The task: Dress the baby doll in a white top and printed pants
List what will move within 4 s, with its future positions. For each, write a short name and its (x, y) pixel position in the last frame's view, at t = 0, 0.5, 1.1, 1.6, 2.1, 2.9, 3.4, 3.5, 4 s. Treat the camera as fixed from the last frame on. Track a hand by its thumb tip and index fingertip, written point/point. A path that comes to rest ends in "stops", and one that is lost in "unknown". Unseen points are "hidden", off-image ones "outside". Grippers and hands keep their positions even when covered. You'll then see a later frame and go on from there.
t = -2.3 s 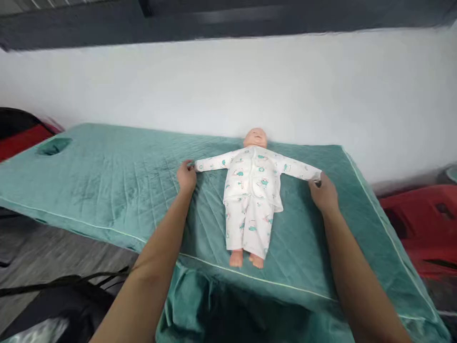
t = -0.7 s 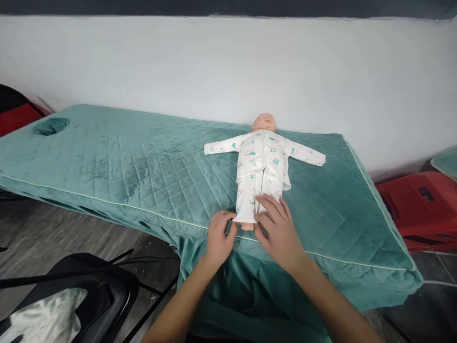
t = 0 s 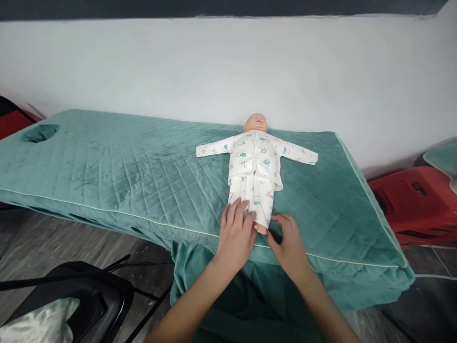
left hand: (251, 225)/(257, 215) (252, 224)/(256, 221) (243, 227)/(246, 217) (242, 234)/(241, 221) (244, 232)/(240, 226) (227, 183)/(228, 181) (240, 147)/(238, 147) (240, 145)/(237, 145) (217, 142)/(223, 143)
right hand: (269, 230)/(270, 219) (278, 232)/(274, 229) (280, 229)/(278, 222) (258, 233)/(249, 216) (264, 235)/(250, 225) (284, 191)/(287, 179) (275, 150)/(275, 148) (277, 148)/(277, 147) (294, 147)/(292, 147)

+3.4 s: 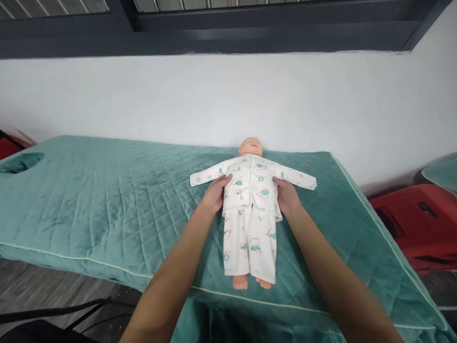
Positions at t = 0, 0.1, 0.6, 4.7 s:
left hand: (234, 176)/(233, 175) (234, 174)/(231, 172) (209, 170)/(216, 171) (233, 182)/(238, 176)
right hand: (272, 178)/(272, 175) (274, 176)/(274, 173) (292, 174)/(290, 173) (343, 227)/(355, 209)

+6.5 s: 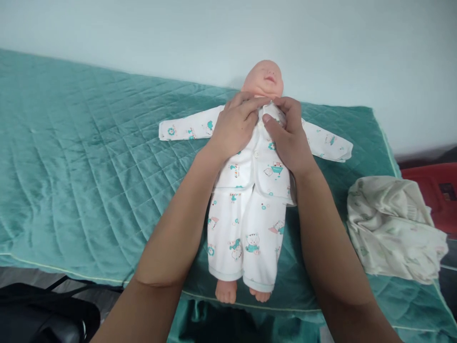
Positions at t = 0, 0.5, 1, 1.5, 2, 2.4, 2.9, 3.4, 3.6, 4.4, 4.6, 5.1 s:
left hand: (260, 108)/(271, 103) (259, 113)/(280, 104) (257, 126)/(266, 123) (266, 133)/(262, 129) (267, 135)/(260, 144) (259, 161)/(257, 158) (260, 163)/(257, 159) (265, 160)/(254, 160) (267, 161)/(265, 154) (222, 115)/(216, 115) (217, 122)/(214, 123) (221, 124)/(227, 113)
right hand: (265, 120)/(269, 101) (275, 124)/(274, 117) (268, 150)/(265, 131) (266, 149)/(267, 131) (267, 151)/(274, 132) (259, 161)/(272, 134) (257, 160)/(271, 134) (267, 152)/(273, 132) (268, 150)/(272, 139) (298, 132)/(301, 133) (293, 140)/(302, 133) (296, 146)/(296, 123)

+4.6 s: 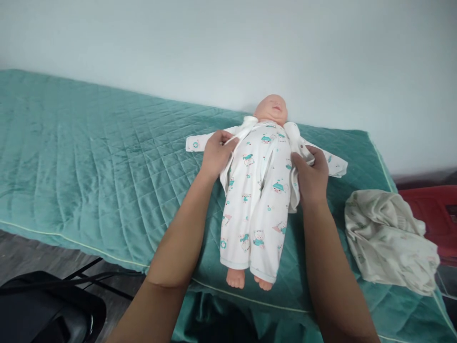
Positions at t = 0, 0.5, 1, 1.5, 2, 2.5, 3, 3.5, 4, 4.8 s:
baby doll: (261, 180) (261, 180) (261, 180) (261, 180) (261, 180) (266, 181) (279, 178) (276, 181) (263, 185) (267, 183)
white printed baby top: (263, 154) (262, 155) (262, 155) (263, 155) (263, 157) (265, 166) (251, 165) (250, 165) (261, 164) (267, 163)
left hand: (234, 139)/(232, 139) (237, 140)/(242, 132) (219, 137)/(226, 129) (222, 137)/(225, 131) (221, 135)/(224, 132) (214, 136)/(219, 130) (208, 145)/(218, 139) (210, 143)/(211, 125) (212, 145)/(215, 130) (298, 140)/(298, 141)
right hand: (295, 155)/(303, 150) (298, 160)/(298, 142) (306, 160)/(305, 143) (290, 146)/(283, 133) (227, 136)/(227, 132) (232, 142)/(231, 134) (249, 135)/(247, 128) (242, 137)/(242, 129) (260, 133)/(256, 123) (310, 156)/(313, 147)

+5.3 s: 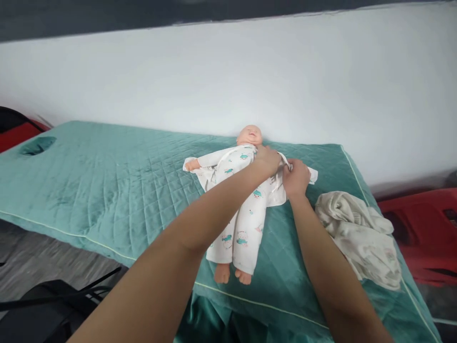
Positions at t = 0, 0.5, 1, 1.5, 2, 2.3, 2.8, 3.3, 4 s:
baby doll: (241, 189) (234, 183) (230, 181) (229, 187) (216, 183) stops
printed baby pants: (239, 210) (239, 210) (239, 210) (239, 210) (239, 210) (224, 208) (221, 213) (223, 214) (225, 220)
left hand: (272, 165)/(276, 161) (273, 164)/(275, 159) (265, 151)/(271, 147) (269, 161)/(273, 153) (224, 159)/(222, 149) (215, 161)/(222, 155) (213, 168)/(222, 165) (223, 168)/(222, 166) (221, 174)/(219, 181)
right hand: (287, 165)/(285, 162) (287, 165)/(286, 163) (297, 163)/(296, 160) (303, 163)/(305, 154) (249, 172)/(254, 155) (237, 182)/(250, 155) (230, 182)/(237, 162) (228, 183)/(237, 167) (234, 185)/(243, 188)

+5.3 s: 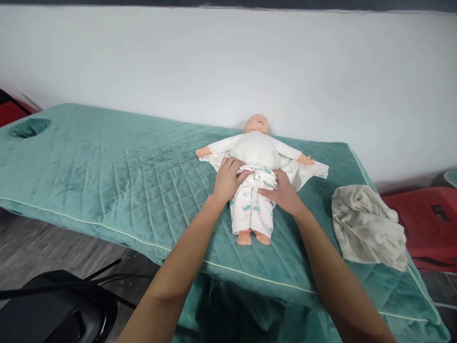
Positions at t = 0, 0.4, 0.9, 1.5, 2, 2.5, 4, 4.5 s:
baby doll: (255, 164) (255, 164) (255, 164) (255, 164) (255, 164) (255, 164) (211, 149) (156, 142)
printed baby pants: (253, 200) (253, 206) (252, 207) (253, 210) (251, 214) (257, 251) (216, 237) (216, 237)
left hand: (252, 172)/(246, 168) (246, 188)/(241, 189) (247, 189)/(241, 188) (249, 203)/(240, 195) (249, 231)/(241, 212) (241, 274)/(247, 250) (196, 144)/(203, 150) (148, 143)/(156, 151)
right hand: (258, 190)/(268, 177) (260, 188)/(267, 182) (263, 201)/(270, 207) (265, 205)/(269, 209) (255, 243)/(260, 217) (268, 276)/(263, 252) (224, 119)/(237, 117) (171, 119)/(180, 116)

